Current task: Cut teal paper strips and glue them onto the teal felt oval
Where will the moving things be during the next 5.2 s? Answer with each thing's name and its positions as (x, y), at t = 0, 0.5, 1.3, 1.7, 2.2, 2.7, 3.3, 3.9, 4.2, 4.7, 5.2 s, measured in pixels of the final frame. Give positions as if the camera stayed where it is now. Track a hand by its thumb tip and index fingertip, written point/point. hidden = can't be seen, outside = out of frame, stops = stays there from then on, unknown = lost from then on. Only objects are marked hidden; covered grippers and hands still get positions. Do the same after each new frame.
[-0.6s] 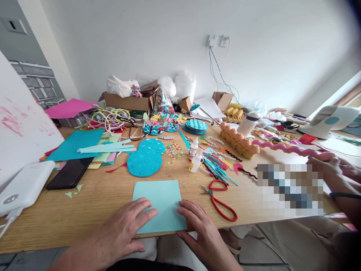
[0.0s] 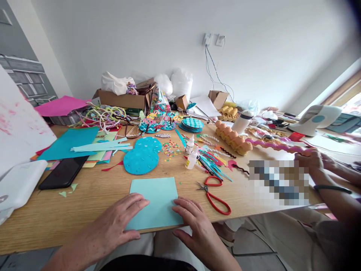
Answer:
left hand: (133, 232)/(148, 204) (134, 234)/(152, 211) (146, 218)/(145, 225) (147, 213)/(144, 222) (146, 212)/(142, 222) (145, 212)/(147, 216) (146, 213)/(155, 212) (143, 216)/(156, 215) (139, 216)/(159, 218) (138, 216)/(159, 223) (141, 216)/(156, 222)
right hand: (177, 228)/(171, 210) (174, 230)/(169, 214) (171, 219)/(170, 222) (171, 213)/(171, 218) (170, 213)/(172, 217) (171, 213)/(173, 216) (173, 213)/(174, 216) (173, 212)/(173, 216) (173, 213)/(173, 216) (175, 212)/(175, 215) (168, 234)/(158, 222)

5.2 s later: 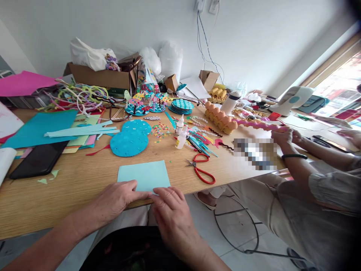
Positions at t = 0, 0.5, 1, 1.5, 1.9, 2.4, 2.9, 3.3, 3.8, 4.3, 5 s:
light teal paper sheet: (143, 178) (144, 179) (144, 181) (145, 181) (146, 180) (146, 181) (145, 181) (144, 181) (144, 182) (143, 183) (132, 179)
left hand: (133, 194)/(148, 197) (133, 194)/(147, 189) (124, 194)/(134, 189) (123, 194)/(132, 189) (123, 194)/(133, 189) (120, 191)/(132, 189) (120, 187)/(130, 188) (115, 212)/(130, 201) (111, 216)/(132, 205) (118, 217)/(135, 204) (135, 212)/(140, 190)
right hand: (159, 204)/(149, 196) (159, 209)/(148, 196) (153, 209)/(144, 198) (144, 215)/(138, 201) (139, 216)/(132, 205) (131, 216)/(124, 204) (130, 214)/(119, 202) (129, 218)/(125, 205) (161, 215)/(152, 200) (192, 210)/(176, 191) (163, 208)/(152, 196)

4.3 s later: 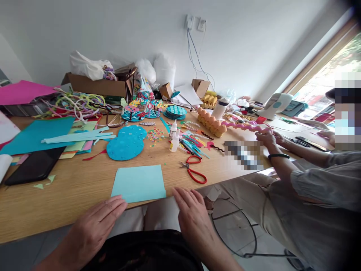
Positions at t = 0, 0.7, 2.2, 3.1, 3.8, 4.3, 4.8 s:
light teal paper sheet: (139, 184) (128, 180) (125, 182) (125, 181) (124, 179) stops
left hand: (114, 217)/(130, 204) (130, 211)/(136, 191) (92, 222)/(96, 195) (100, 229)/(107, 205) (117, 221)/(123, 198) (93, 231)/(98, 206) (127, 209)/(135, 200)
right hand: (184, 208)/(170, 191) (157, 206)/(146, 195) (169, 197)/(165, 185) (150, 205)/(146, 191) (119, 220)/(122, 196) (162, 199)/(159, 187) (189, 171)/(191, 174)

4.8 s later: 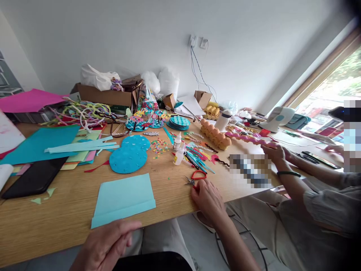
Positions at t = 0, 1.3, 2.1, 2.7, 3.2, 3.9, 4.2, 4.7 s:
red-handled scissors: (197, 181) (190, 208) (186, 211) (176, 214) (173, 215) (173, 216) (170, 216) (169, 217)
left hand: (130, 235)/(140, 224) (153, 217)/(156, 213) (145, 208)/(140, 216) (145, 211)/(141, 221) (144, 212)/(159, 216) (144, 216)/(159, 218) (145, 216)/(159, 218) (147, 216)/(160, 215)
right hand: (195, 187)/(197, 191) (177, 219)/(178, 227) (179, 223)/(180, 231) (171, 227)/(172, 232) (168, 230)/(170, 234) (168, 231)/(170, 237) (165, 230)/(168, 236) (162, 230)/(164, 236)

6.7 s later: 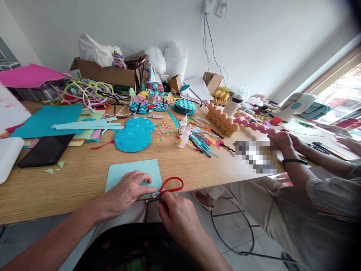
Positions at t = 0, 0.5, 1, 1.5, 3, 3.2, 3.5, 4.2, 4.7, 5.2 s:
light teal paper sheet: (134, 179) (134, 180) (134, 180) (135, 179) (141, 178) stops
red-handled scissors: (166, 191) (163, 192) (162, 193) (160, 194) (162, 191) (162, 191) (161, 193) (159, 194) (158, 195) (153, 194)
left hand: (148, 193)/(160, 193) (147, 189)/(154, 193) (147, 188)/(152, 193) (146, 188)/(152, 193) (138, 187)/(150, 192) (138, 187)/(150, 192) (139, 187)/(150, 192) (134, 185)/(145, 191) (134, 188)/(144, 195) (135, 188)/(143, 194)
right hand: (161, 203)/(163, 208) (159, 204)/(160, 209) (158, 206)/(159, 210) (155, 207)/(157, 211) (158, 203)/(160, 208) (157, 203)/(159, 207) (155, 205)/(157, 208) (154, 205)/(156, 209) (152, 206)/(154, 210) (148, 207)/(151, 210)

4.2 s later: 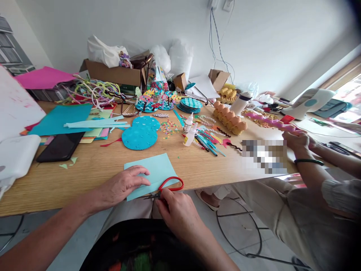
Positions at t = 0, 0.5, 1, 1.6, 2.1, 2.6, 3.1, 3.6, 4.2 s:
red-handled scissors: (165, 190) (165, 192) (160, 191) (156, 193) (154, 194) (156, 193) (154, 192) stops
left hand: (141, 182)/(152, 188) (142, 184)/(151, 191) (142, 184)/(151, 190) (142, 185)/(146, 190) (138, 186)/(142, 192) (137, 189)/(144, 191) stops
right hand: (161, 201)/(163, 205) (159, 202)/(161, 206) (155, 203)/(158, 206) (150, 206)/(153, 210) (149, 208)/(152, 211) (151, 205)/(154, 209) (149, 206)/(152, 211) stops

